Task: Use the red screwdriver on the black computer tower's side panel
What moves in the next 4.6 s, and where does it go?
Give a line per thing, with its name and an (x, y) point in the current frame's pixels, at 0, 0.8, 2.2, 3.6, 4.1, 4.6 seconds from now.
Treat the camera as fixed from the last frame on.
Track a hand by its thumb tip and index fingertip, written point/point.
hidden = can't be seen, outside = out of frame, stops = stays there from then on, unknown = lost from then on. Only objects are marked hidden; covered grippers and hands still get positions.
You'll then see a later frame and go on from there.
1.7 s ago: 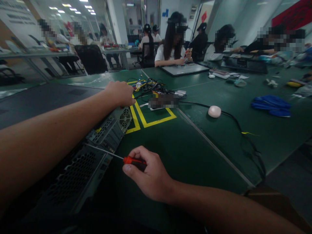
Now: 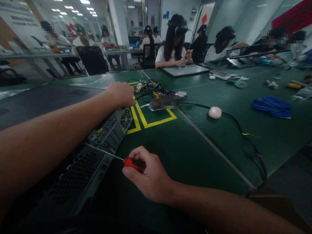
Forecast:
right hand: (113, 173)/(128, 164) (114, 173)/(128, 164) (113, 174)/(127, 164) (121, 163)/(125, 168) (118, 173)/(129, 163) (117, 172)/(129, 163)

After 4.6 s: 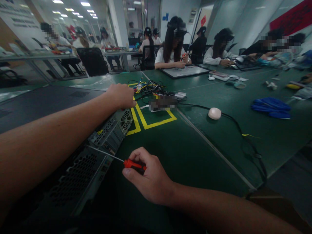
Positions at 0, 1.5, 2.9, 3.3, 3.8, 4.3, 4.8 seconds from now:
right hand: (118, 174)/(129, 165) (114, 176)/(128, 165) (113, 176)/(128, 165) (113, 175)/(128, 165) (120, 167)/(126, 166) (117, 177)/(130, 166) (113, 178)/(129, 166)

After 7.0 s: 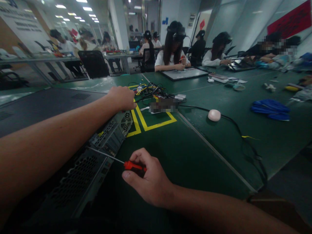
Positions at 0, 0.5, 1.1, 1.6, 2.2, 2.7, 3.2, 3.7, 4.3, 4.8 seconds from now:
right hand: (115, 180)/(129, 165) (117, 176)/(129, 166) (119, 175)/(129, 166) (117, 176)/(129, 166) (118, 176)/(129, 166) (116, 173)/(128, 167) (119, 178)/(129, 166) stops

